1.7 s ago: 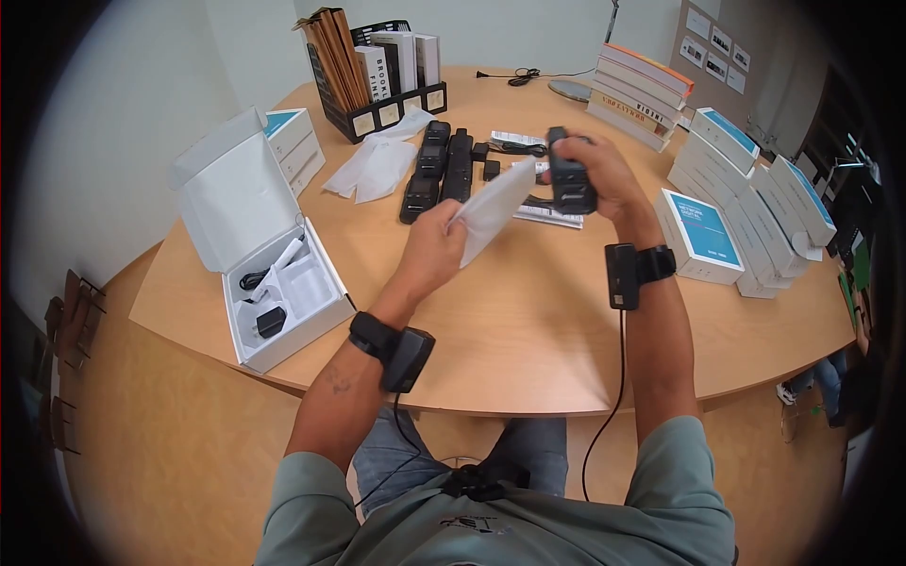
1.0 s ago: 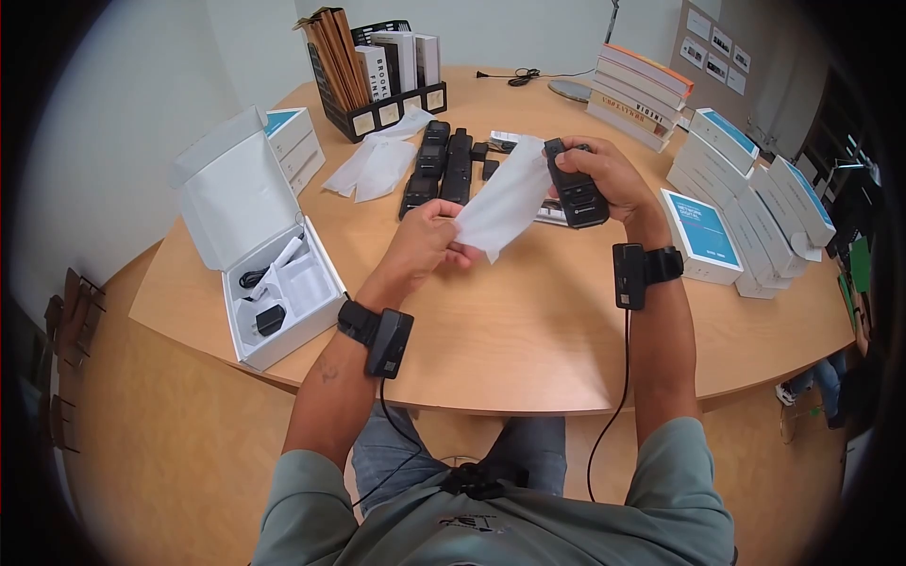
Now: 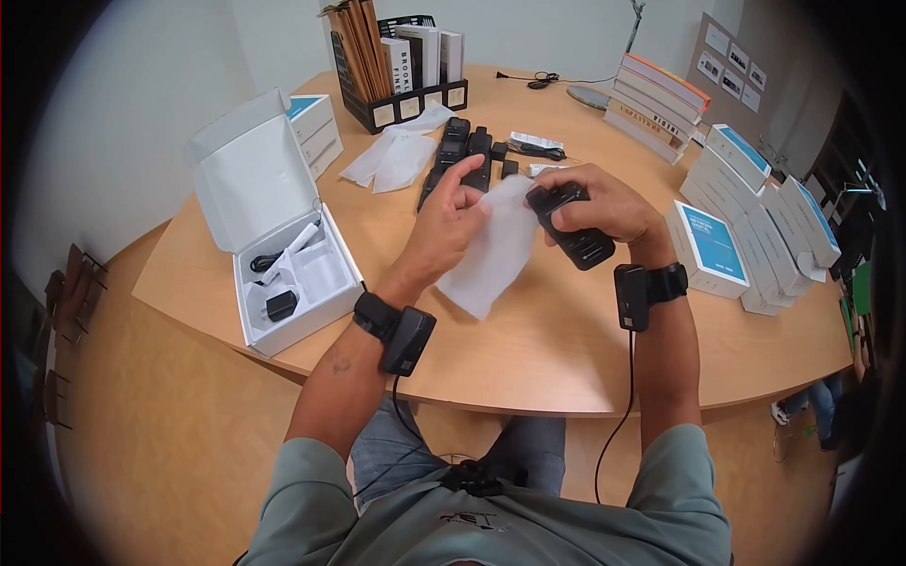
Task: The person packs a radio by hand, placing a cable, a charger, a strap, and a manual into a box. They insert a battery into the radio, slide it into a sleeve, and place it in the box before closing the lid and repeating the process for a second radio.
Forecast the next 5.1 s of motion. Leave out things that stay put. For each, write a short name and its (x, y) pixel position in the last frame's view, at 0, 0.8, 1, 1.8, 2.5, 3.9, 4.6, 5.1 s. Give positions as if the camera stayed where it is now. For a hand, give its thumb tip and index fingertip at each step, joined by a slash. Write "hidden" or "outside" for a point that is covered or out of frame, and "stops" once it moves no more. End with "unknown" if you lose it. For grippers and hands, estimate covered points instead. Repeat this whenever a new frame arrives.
black handheld radio: (572, 226) (565, 217) (568, 201) (550, 167) (528, 183) (496, 203) (508, 240) (385, 227)
translucent white sleeve: (493, 248) (505, 220) (496, 231) (513, 249) (516, 263) (496, 213) (507, 219) (380, 216)
left hand: (493, 208)/(485, 168) (528, 239)/(513, 181) (501, 225)/(504, 209) (516, 224)/(526, 216) (509, 215)/(523, 214) (502, 209)/(507, 198) (523, 219)/(531, 197) (364, 165)/(373, 162)
right hand: (561, 222)/(534, 207) (546, 191)/(526, 188) (552, 172)/(532, 169) (565, 126)/(550, 130) (532, 143)/(516, 147) (506, 181)/(496, 190) (530, 148)/(522, 149) (371, 221)/(383, 183)

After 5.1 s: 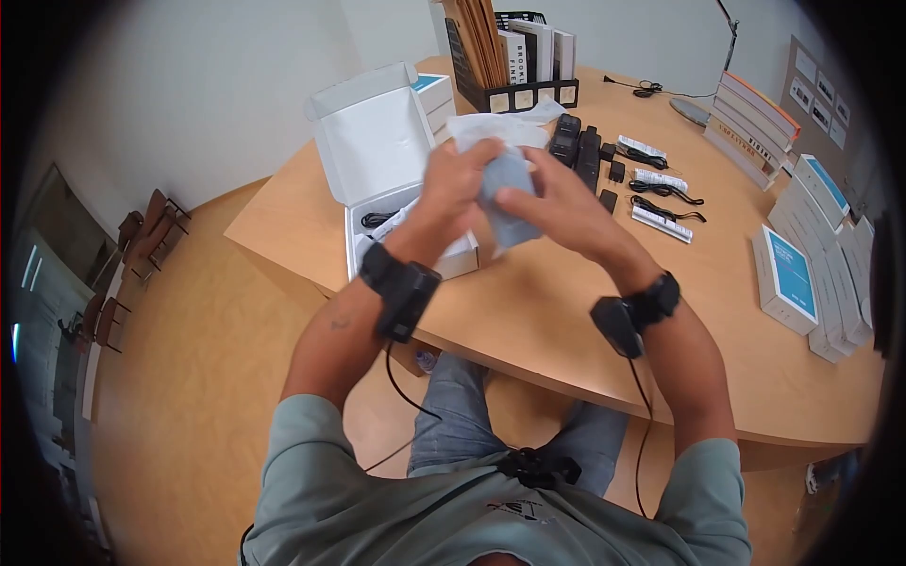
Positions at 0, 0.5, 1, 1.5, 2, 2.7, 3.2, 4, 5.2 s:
black handheld radio: (510, 198) (432, 224) (436, 241) (435, 240) (434, 241) (438, 238) stops
translucent white sleeve: (507, 187) (430, 215) (434, 235) (435, 236) (433, 239) (437, 236) stops
left hand: (498, 138)/(504, 139) (426, 181)/(423, 186) (432, 201)/(429, 193) (433, 195)/(427, 201) (408, 203)/(415, 195) (401, 205)/(412, 197) (428, 186)/(435, 202) (413, 199)/(419, 199) (331, 162)/(341, 158)
right hand: (502, 189)/(510, 159) (430, 221)/(450, 201) (441, 240)/(442, 220) (435, 249)/(435, 220) (422, 225)/(433, 215) (422, 213)/(430, 212) (429, 214)/(438, 215) (427, 198)/(434, 195) (441, 146)/(444, 151)

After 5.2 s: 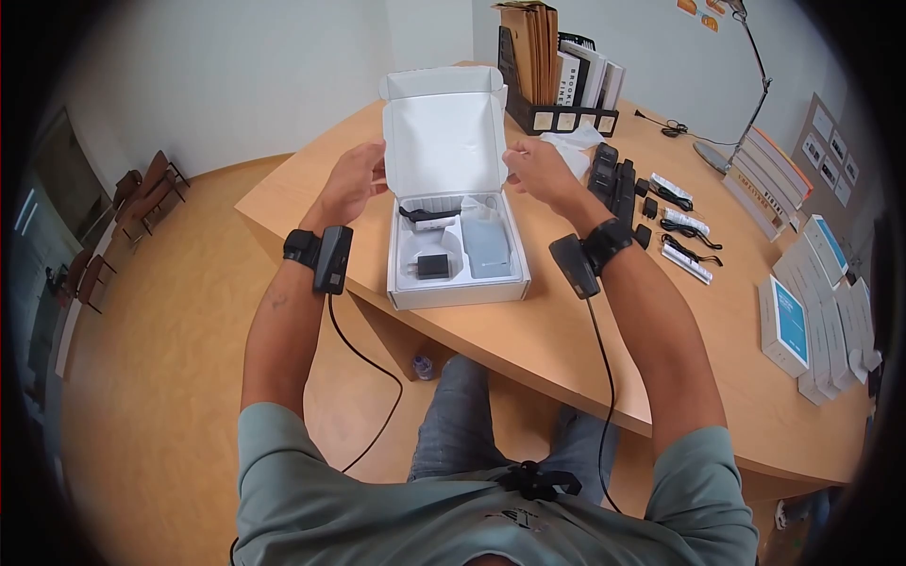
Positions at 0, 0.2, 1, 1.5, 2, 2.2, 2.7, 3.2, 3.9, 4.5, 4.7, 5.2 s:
white box with blue lid panel: (457, 252) (457, 250) (458, 253) (459, 250) (465, 251) (468, 245) (548, 234) (596, 223) (599, 223) (589, 230) (589, 231) (632, 303)
left hand: (387, 149)/(394, 147) (389, 158)/(393, 149) (395, 243)/(393, 200) (375, 247)/(377, 222) (412, 303)/(399, 259) (416, 284)/(397, 237) (498, 257)/(480, 187) (557, 215)/(523, 148) (556, 225)/(525, 179) (553, 222)/(527, 166) (544, 225)/(548, 177) (561, 336)/(594, 268)
right hand: (508, 156)/(507, 162) (502, 155)/(505, 162) (524, 227)/(505, 188) (536, 237)/(521, 216) (523, 288)/(523, 242) (528, 279)/(530, 241) (621, 222)/(612, 207) (675, 208)/(662, 191) (688, 177)/(674, 187) (653, 209)/(646, 199) (646, 223)/(645, 199) (685, 344)/(688, 304)

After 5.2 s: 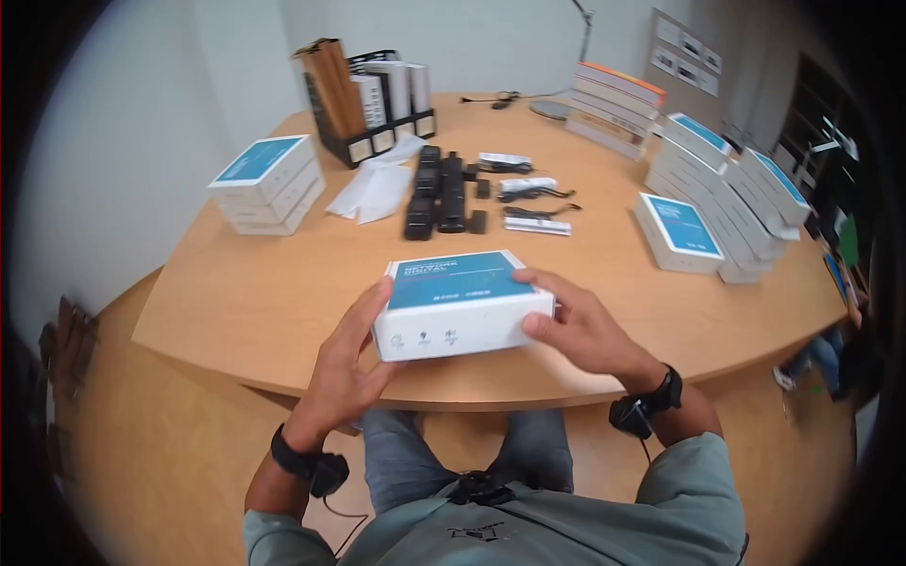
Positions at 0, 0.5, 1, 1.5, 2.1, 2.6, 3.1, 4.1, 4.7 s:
white box with blue lid panel: (460, 300) (660, 212) (688, 218) stops
white box with blue lid panel: (262, 167) (262, 167) (262, 167) (262, 167) (262, 167) (262, 168) (331, 215) (337, 276) (349, 278)
left hand: (400, 361)/(393, 289) (633, 244)/(643, 217) (681, 248)/(679, 213) (680, 253)/(674, 208) (432, 184)/(423, 155) (276, 207)/(261, 167) (315, 290)/(302, 248) (292, 308)/(270, 275) (297, 294)/(278, 256)
right hand: (526, 319)/(520, 275) (708, 260)/(709, 227) (726, 247)/(730, 231) (723, 246)/(733, 232) (590, 190)/(583, 203) (501, 228)/(501, 238) (497, 232)/(497, 244) (399, 259)/(392, 247) (403, 254)/(415, 258)

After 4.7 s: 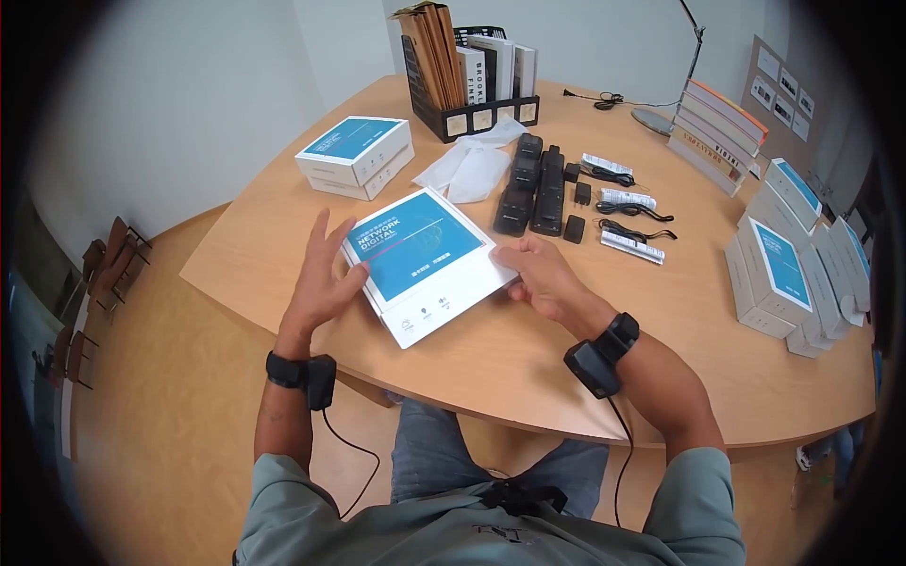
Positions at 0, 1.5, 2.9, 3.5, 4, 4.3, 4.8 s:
white box with blue lid panel: (426, 260) (409, 260) (407, 256) (410, 266) stops
folded white manual and black cable bundle: (631, 245) (631, 245) (631, 245) (631, 245) (627, 242) (624, 241) (589, 162)
left hand: (367, 270)/(353, 223) (307, 113)/(296, 89) (408, 317)/(412, 279) (584, 351)/(581, 341) (581, 330)/(578, 328) (583, 330)/(578, 327) (585, 336)/(579, 335)
right hand: (492, 249)/(503, 255) (489, 282)/(480, 266) (483, 292)/(466, 275) (624, 212)/(617, 207) (623, 248)/(616, 219) (626, 248)/(628, 230) (600, 173)/(603, 159)

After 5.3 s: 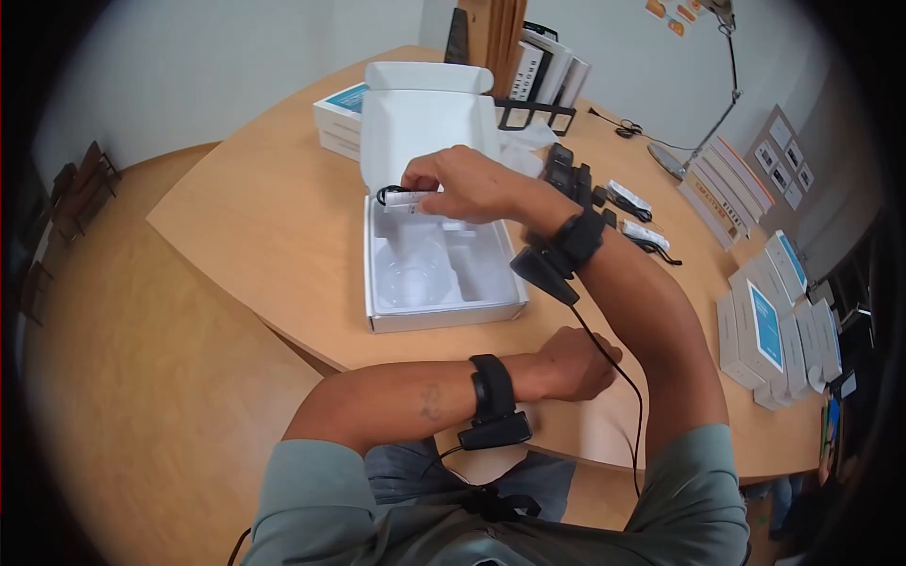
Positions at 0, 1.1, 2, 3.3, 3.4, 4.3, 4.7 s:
folded white manual and black cable bundle: (408, 200) (419, 228) (419, 228) (419, 228) (419, 228) (433, 219) (447, 220)
black wrist strap: (660, 282) (660, 282) (657, 249) (430, 214) (431, 216) (483, 209) (486, 206)
left hand: (605, 372)/(599, 364) (613, 380)/(614, 371) (471, 200)/(468, 198) (409, 212)/(408, 208) (409, 214)/(405, 210) (421, 223)/(431, 210) (439, 214)/(447, 207)
right hand: (424, 207)/(415, 188) (493, 223)/(494, 224) (678, 274)/(677, 276) (461, 220)/(460, 219) (468, 228)/(466, 227) (583, 189)/(575, 182) (606, 271)/(604, 250)

